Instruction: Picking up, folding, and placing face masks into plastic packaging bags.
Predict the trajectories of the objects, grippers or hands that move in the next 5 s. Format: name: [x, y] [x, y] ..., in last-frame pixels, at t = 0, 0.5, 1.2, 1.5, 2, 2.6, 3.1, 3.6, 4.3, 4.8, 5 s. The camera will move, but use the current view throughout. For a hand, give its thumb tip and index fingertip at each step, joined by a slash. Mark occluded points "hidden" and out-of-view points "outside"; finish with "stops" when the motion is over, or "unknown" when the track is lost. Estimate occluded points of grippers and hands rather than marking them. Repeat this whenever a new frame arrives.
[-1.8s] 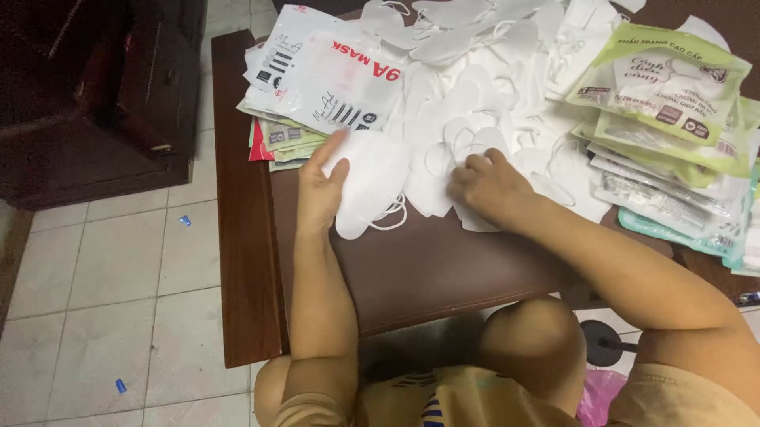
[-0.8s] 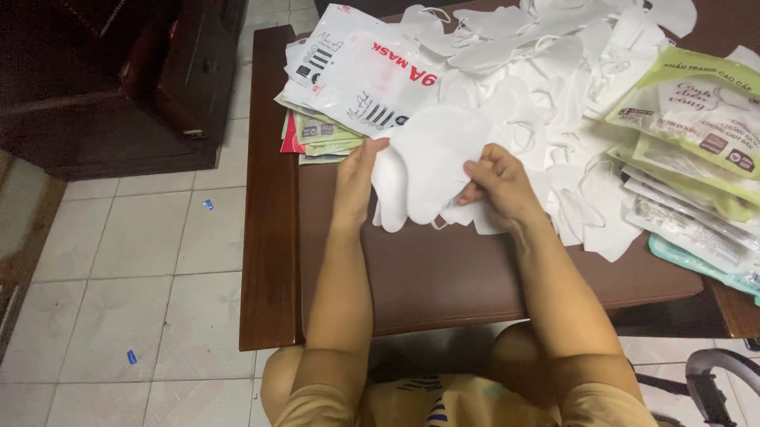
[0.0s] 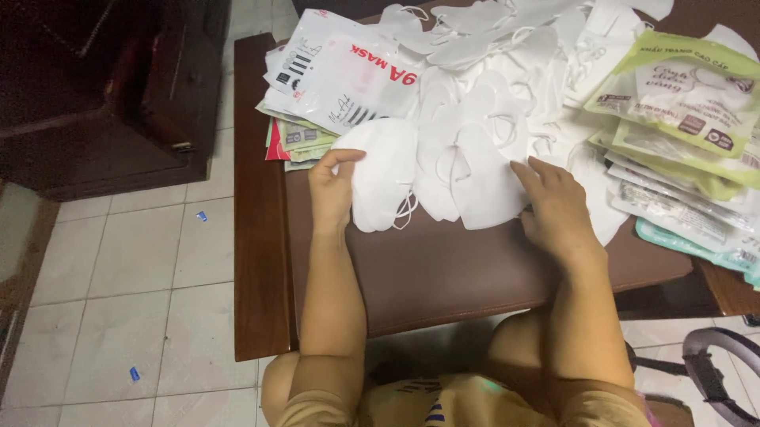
stack of white face masks: [382, 173] [372, 167] [389, 186] [382, 194] [393, 193] [369, 168] [389, 168] [356, 162] [366, 158] [369, 167] [360, 155]
white folded face mask: [490, 184] [492, 149] [414, 203] [409, 204] [407, 182] hidden hidden hidden hidden hidden hidden
white folded face mask: hidden hidden hidden hidden hidden [451, 155] [410, 141] hidden hidden hidden hidden
white folded face mask: hidden hidden hidden hidden hidden hidden hidden [436, 145] [435, 74] [379, 149] hidden
left hand: [352, 160]/[363, 154] [342, 156]/[354, 148] [378, 169]/[378, 148] [380, 165]/[380, 152] [387, 164]/[385, 159] [344, 153]/[346, 140] [384, 151]/[377, 138] [327, 144]/[276, 106] [339, 146]/[344, 130] [341, 141]/[342, 128] [323, 138]/[326, 128]
right hand: [531, 215]/[516, 165] [538, 159]/[546, 144] [426, 176]/[437, 152] [434, 181]/[437, 176] [429, 141]/[432, 133] [456, 137]/[451, 121] [389, 172]/[391, 166] [427, 149]/[429, 111] [452, 92]/[465, 97] [392, 143]/[393, 130] [476, 106]/[493, 81]

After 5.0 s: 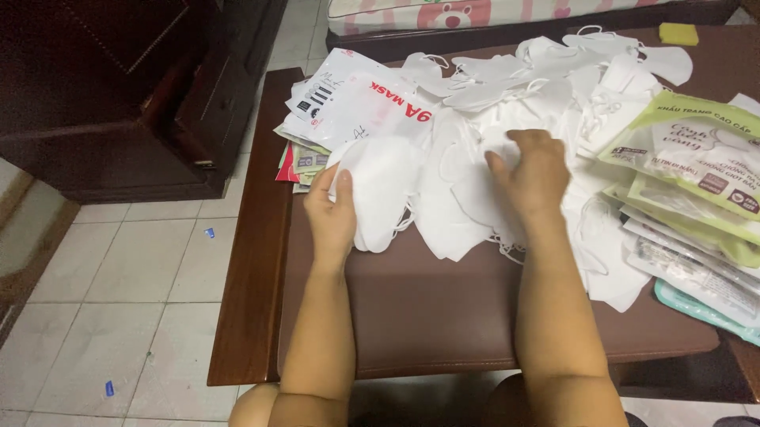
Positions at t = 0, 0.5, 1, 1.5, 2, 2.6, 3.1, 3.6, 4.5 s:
stack of white face masks: [380, 192] [385, 198] [387, 198] [386, 198] [390, 216] [387, 203] [396, 205] [349, 179] [367, 186]
white folded face mask: [489, 190] [492, 175] [484, 184] [487, 165] [411, 173] [403, 182] [401, 190] hidden hidden
white folded face mask: hidden hidden hidden hidden hidden hidden hidden [444, 200] [447, 179]
left hand: [348, 174]/[351, 165] [356, 176]/[360, 168] [357, 178]/[361, 169] [356, 176]/[361, 167] [371, 182]/[377, 170] [361, 176]/[365, 165] [345, 165]/[372, 164] [322, 170]/[292, 143] [335, 172]/[338, 159]
right hand: [493, 158]/[511, 136] [507, 150]/[508, 139] [490, 176]/[502, 131] [511, 150]/[519, 121] [414, 241]/[414, 170] [451, 158]/[439, 142] [426, 167]/[422, 169] [452, 220]/[442, 184] [474, 171]/[469, 153]

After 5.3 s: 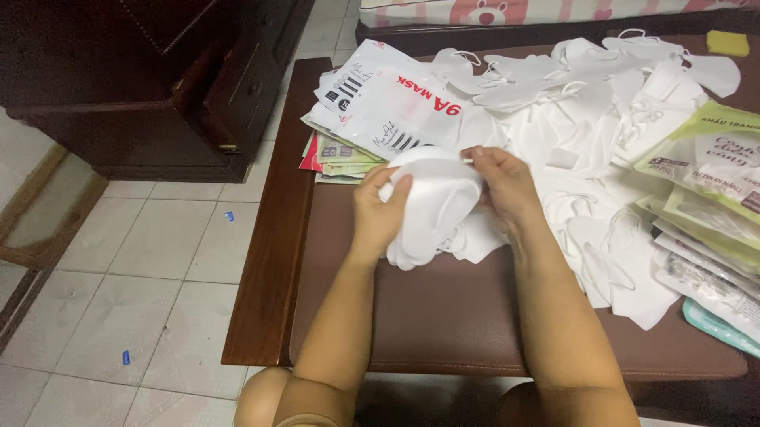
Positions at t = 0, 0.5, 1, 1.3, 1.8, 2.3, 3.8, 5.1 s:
stack of white face masks: [418, 216] [386, 179] [384, 179] [402, 193] [396, 193] [400, 218] [427, 184] [406, 204]
white folded face mask: hidden [468, 196] [508, 140] [481, 190] hidden hidden hidden hidden
left hand: [410, 178]/[408, 170] [345, 164]/[339, 147] [353, 165]/[355, 150] [379, 164]/[380, 154] [370, 170]/[349, 141] [364, 169]/[380, 182] [389, 232]/[384, 194] [388, 227]/[391, 208]
right hand: [478, 153]/[469, 157] [483, 212]/[473, 184] [527, 155]/[527, 142] [516, 154]/[509, 136] [462, 179]/[452, 134] [424, 212]/[426, 195] [419, 217]/[438, 144] [411, 219]/[418, 151]

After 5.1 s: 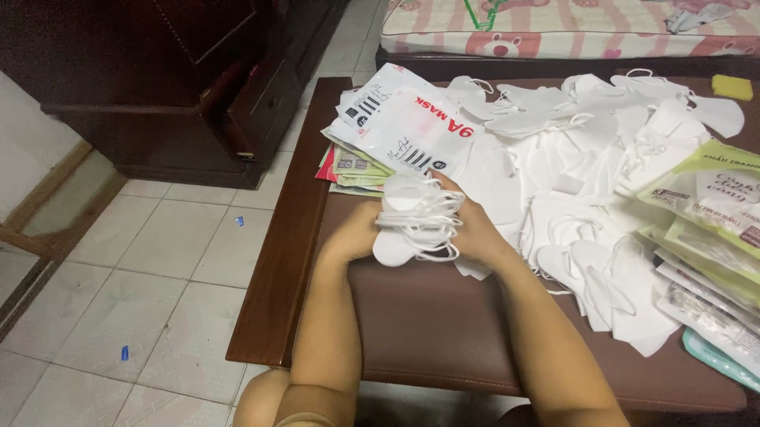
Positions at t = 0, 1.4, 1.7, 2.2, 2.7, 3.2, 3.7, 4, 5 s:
stack of white face masks: [418, 218] [422, 223] [406, 205] [406, 193] stops
left hand: [399, 239]/[402, 221] [417, 254]/[424, 209] [407, 199]/[390, 178] [392, 183]/[384, 171] [385, 175]/[397, 172] [385, 177]/[394, 172] stops
right hand: [422, 233]/[432, 169] [422, 236]/[429, 179] [427, 219]/[463, 152] [436, 203]/[442, 173] [449, 198]/[445, 175] [447, 197]/[452, 170] [448, 198]/[444, 183] [449, 195]/[454, 163] [449, 195]/[444, 181]

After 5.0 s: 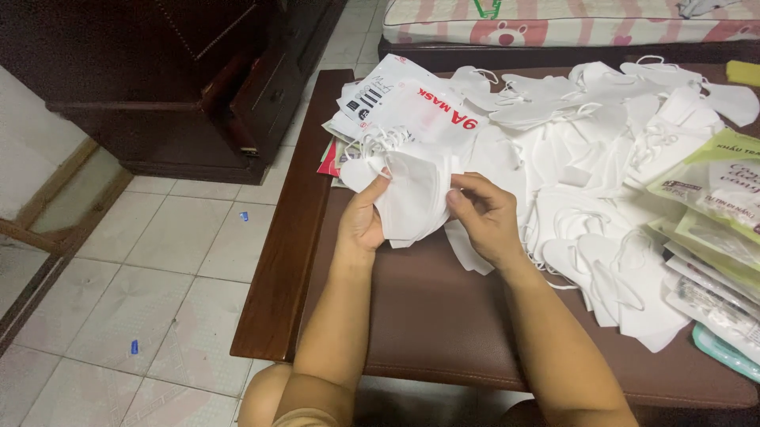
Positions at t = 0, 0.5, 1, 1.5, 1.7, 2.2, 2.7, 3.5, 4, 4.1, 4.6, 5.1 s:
stack of white face masks: [406, 190] [406, 190] [403, 189] [403, 189] [401, 189] [401, 189] [404, 189] [393, 180] [388, 178] [389, 178] [400, 185] [395, 193]
white folded face mask: hidden hidden hidden hidden hidden hidden hidden [480, 180] [480, 180] [485, 182] [499, 128] [413, 179]
left hand: [387, 176]/[390, 166] [387, 176]/[390, 165] [386, 177]/[390, 165] [384, 178]/[387, 167] [385, 176]/[391, 166] [384, 174]/[392, 165] [386, 175]/[387, 167] [382, 179]/[369, 163] [377, 172]/[363, 157] [378, 174]/[365, 160] [396, 177]/[382, 167] [354, 160]/[379, 160]
right hand: [451, 191]/[446, 177] [448, 194]/[447, 176] [439, 202]/[439, 180] [445, 198]/[454, 161] [429, 214]/[434, 182] [421, 227]/[431, 182] [426, 215]/[459, 149] [477, 174]/[489, 146] [484, 222]/[475, 183] [490, 215]/[473, 184] [531, 159]/[534, 148] [428, 221]/[405, 206]

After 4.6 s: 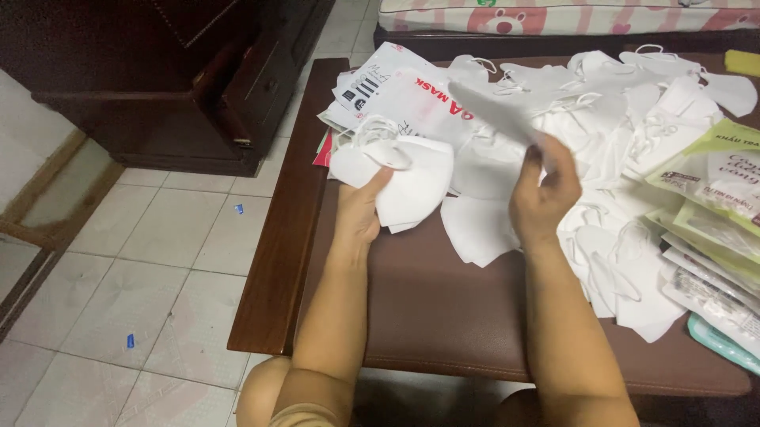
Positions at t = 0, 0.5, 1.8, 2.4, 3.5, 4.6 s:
stack of white face masks: [398, 177] [392, 185] [389, 171] [390, 180] [383, 168] [390, 179]
white folded face mask: [499, 116] [410, 170] hidden hidden hidden hidden
white folded face mask: hidden hidden [509, 135] [439, 170] hidden hidden
white folded face mask: hidden hidden hidden hidden [483, 179] [431, 162]
left hand: [393, 168]/[378, 158] [349, 152]/[375, 152] [376, 161]/[364, 154] [397, 165]/[380, 158] [378, 161]/[363, 154] [392, 172]/[381, 161]
right hand: [531, 149]/[534, 137] [426, 213]/[403, 198] [542, 146]/[540, 131] [442, 187]/[450, 188] [497, 195]/[490, 182] [421, 210]/[408, 206]

